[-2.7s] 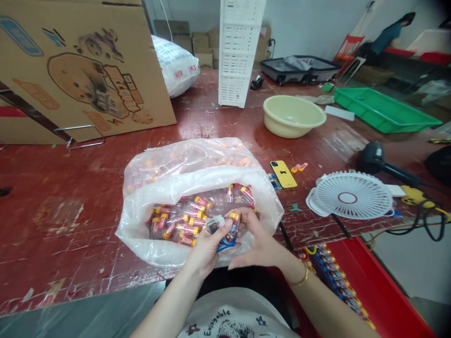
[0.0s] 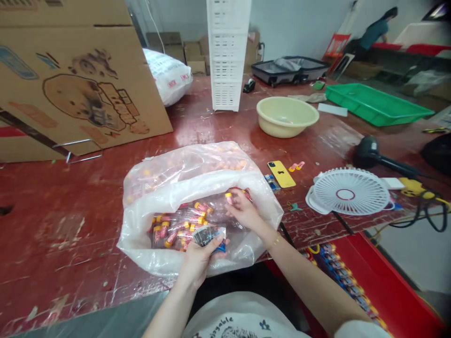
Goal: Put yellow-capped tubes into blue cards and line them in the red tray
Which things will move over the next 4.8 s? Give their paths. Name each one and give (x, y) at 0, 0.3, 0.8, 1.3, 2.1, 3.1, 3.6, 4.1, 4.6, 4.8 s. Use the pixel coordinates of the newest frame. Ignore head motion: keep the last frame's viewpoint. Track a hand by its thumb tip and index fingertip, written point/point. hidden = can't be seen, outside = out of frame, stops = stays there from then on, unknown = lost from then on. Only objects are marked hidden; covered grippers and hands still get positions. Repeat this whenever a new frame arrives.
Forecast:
stack of blue cards: (211, 238) (222, 234) (219, 234) (222, 232) (240, 247) (207, 244) (209, 238) (212, 236) (216, 237) (220, 240)
yellow-capped tube: (230, 199) (248, 211) (235, 211) (241, 225) (333, 233) hidden hidden hidden hidden hidden
blue card: hidden hidden hidden (238, 236) (325, 234) hidden hidden hidden hidden hidden
left hand: (226, 235)/(222, 233) (234, 228)/(235, 233) (238, 235)/(232, 238) (238, 226)/(240, 230) (251, 245)/(251, 243) (218, 235)/(219, 236) (227, 240)/(222, 237) (236, 243)/(227, 241) (238, 243)/(231, 244) (233, 231)/(235, 232)
right hand: (226, 205)/(227, 193) (249, 213)/(257, 208) (235, 215)/(239, 208) (232, 249)/(239, 219) (343, 232)/(342, 234) (213, 212)/(208, 209) (238, 220)/(236, 198) (236, 222)/(243, 207) (232, 226)/(232, 213) (235, 219)/(242, 208)

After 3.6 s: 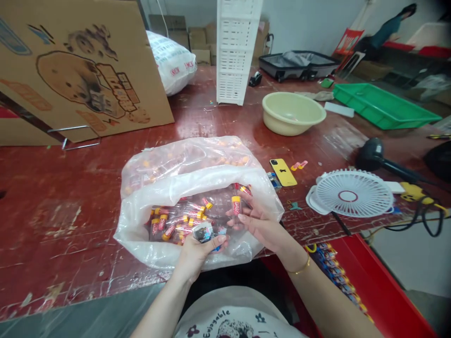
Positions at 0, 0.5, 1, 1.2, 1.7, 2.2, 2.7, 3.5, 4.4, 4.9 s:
stack of blue cards: (209, 234) (213, 232) (217, 233) (221, 236) (223, 228) (224, 228) (227, 239) (218, 229) (224, 230) (224, 230)
yellow-capped tube: (236, 207) (242, 208) (235, 214) (240, 210) (237, 224) (241, 225) (353, 270) hidden hidden hidden
blue card: hidden hidden hidden hidden (234, 236) (238, 236) (346, 269) hidden hidden hidden
yellow-capped tube: hidden hidden hidden hidden hidden hidden hidden hidden (260, 206) (244, 206)
left hand: (228, 237)/(222, 233) (237, 240)/(227, 237) (239, 240)/(232, 241) (235, 228)/(236, 228) (235, 216)/(241, 221) (241, 226)/(243, 228) (244, 237)/(237, 230) (233, 229)/(228, 229) (241, 233)/(235, 236) (244, 236)/(235, 237)
right hand: (241, 217)/(239, 195) (238, 219)/(247, 204) (234, 222)/(235, 210) (237, 216)/(244, 205) (224, 257)/(236, 215) (230, 249)/(239, 219) (334, 262)/(358, 265) (269, 224)/(265, 221) (251, 207)/(259, 199) (237, 211)/(248, 201)

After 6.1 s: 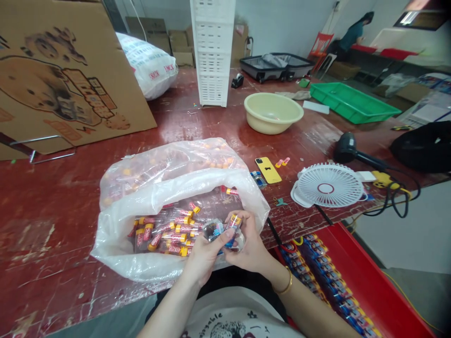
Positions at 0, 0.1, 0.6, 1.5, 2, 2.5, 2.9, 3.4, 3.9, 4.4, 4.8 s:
stack of blue cards: (214, 230) (213, 231) (217, 231) (218, 245) (205, 235) (217, 233) (215, 236) (216, 231) (220, 245) (236, 295) (208, 251)
yellow-capped tube: hidden hidden hidden (239, 190) (224, 197) (244, 203) (231, 217) (235, 224) (283, 225) (333, 263) hidden
blue card: hidden hidden hidden hidden hidden hidden hidden (232, 238) (275, 232) (326, 266) hidden
left hand: (233, 230)/(232, 231) (233, 230)/(232, 232) (237, 230)/(235, 230) (234, 245)/(231, 244) (217, 231)/(216, 230) (235, 235)/(230, 240) (231, 230)/(232, 230) (234, 229)/(233, 226) (233, 241)/(235, 235) (251, 293)/(254, 300) (220, 249)/(220, 251)
right hand: (226, 248)/(233, 219) (226, 248)/(233, 219) (227, 249)/(233, 218) (319, 247)/(329, 242) (227, 198)/(221, 194) (250, 207)/(252, 201) (235, 215)/(237, 212) (225, 246)/(234, 216) (269, 237)/(287, 219) (320, 266)/(337, 261) (273, 234)/(274, 230)

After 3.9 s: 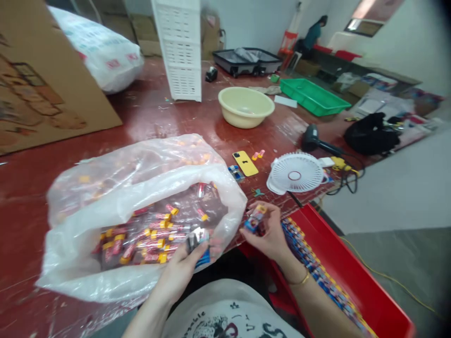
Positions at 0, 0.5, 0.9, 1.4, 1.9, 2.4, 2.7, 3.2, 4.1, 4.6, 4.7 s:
stack of blue cards: (199, 245) (217, 292) (185, 253) (177, 243) (184, 243) (189, 240) (188, 229) (194, 231) (201, 241) (157, 262) (160, 257)
yellow-capped tube: (257, 216) (305, 243) hidden hidden hidden hidden hidden hidden hidden hidden hidden
blue card: (252, 223) (301, 245) hidden hidden hidden hidden hidden hidden hidden hidden hidden
yellow-capped tube: (202, 213) (202, 213) (202, 213) (209, 208) (210, 205) (205, 220) (209, 224) (213, 225) hidden hidden hidden
blue card: hidden hidden hidden hidden hidden (201, 250) (204, 239) (209, 239) hidden hidden hidden
left hand: (211, 240)/(214, 233) (231, 287)/(235, 292) (198, 250)/(199, 251) (192, 235)/(193, 243) (203, 239)/(195, 250) (204, 229)/(207, 232) (205, 223)/(210, 221) (209, 229)/(212, 227) (213, 234)/(212, 234) (166, 249)/(172, 248) (171, 248)/(176, 245)
right hand: (247, 229)/(262, 209) (295, 246)/(308, 240) (251, 225)/(251, 221) (205, 209)/(204, 206) (208, 209)/(215, 206) (201, 213)/(207, 213) (199, 258)/(206, 218) (202, 253)/(212, 219) (295, 244)/(314, 236) (168, 216)/(166, 209) (171, 216)/(167, 209)

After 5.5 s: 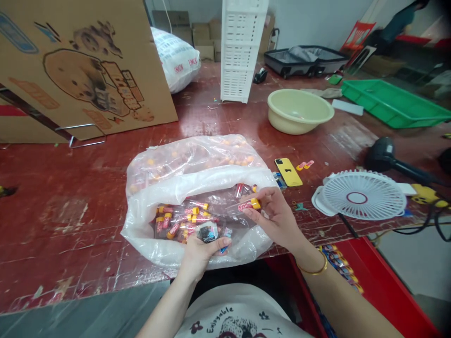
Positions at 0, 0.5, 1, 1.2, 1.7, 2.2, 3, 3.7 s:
stack of blue cards: (213, 235) (217, 237) (217, 235) (222, 227) (226, 230) (234, 234) (190, 239) (214, 239)
yellow-capped tube: (249, 205) (241, 217) (235, 224) (239, 229) (248, 229) (378, 301) hidden hidden
blue card: hidden hidden (229, 247) (234, 242) (245, 241) (367, 301) hidden hidden
left hand: (230, 237)/(223, 235) (237, 242)/(228, 239) (236, 232)/(234, 235) (238, 224)/(240, 227) (242, 232)/(243, 229) (252, 238)/(244, 232) (209, 239)/(207, 239) (232, 247)/(223, 242)
right hand: (248, 211)/(255, 201) (244, 219)/(247, 217) (236, 222)/(240, 220) (228, 261)/(237, 220) (234, 252)/(247, 223) (358, 292)/(388, 299) (261, 234)/(258, 230) (241, 219)/(248, 203)

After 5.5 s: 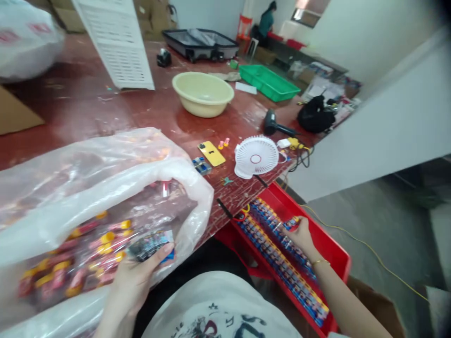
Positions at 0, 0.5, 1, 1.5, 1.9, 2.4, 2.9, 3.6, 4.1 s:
stack of blue cards: (151, 247) (152, 247) (78, 288) (114, 266) (120, 263) (126, 253) (134, 252) (164, 239) (145, 249)
yellow-capped tube: hidden hidden hidden (155, 219) (144, 207) (149, 238) (161, 232) (305, 240) hidden
blue card: hidden hidden hidden hidden hidden (146, 260) (158, 249) (301, 244) hidden
left hand: (174, 245)/(166, 240) (170, 243)/(167, 241) (97, 274)/(104, 265) (131, 253)/(136, 250) (144, 254)/(137, 259) (147, 237)/(159, 234) (157, 242)/(163, 239) (182, 239)/(177, 234) (159, 241)/(160, 241)
right hand: (284, 226)/(297, 220) (277, 237)/(289, 225) (142, 245)/(127, 243) (160, 225)/(159, 207) (141, 225)/(150, 204) (148, 280)/(152, 230) (155, 262)/(158, 230) (294, 241)/(307, 238) (283, 230)/(296, 220)

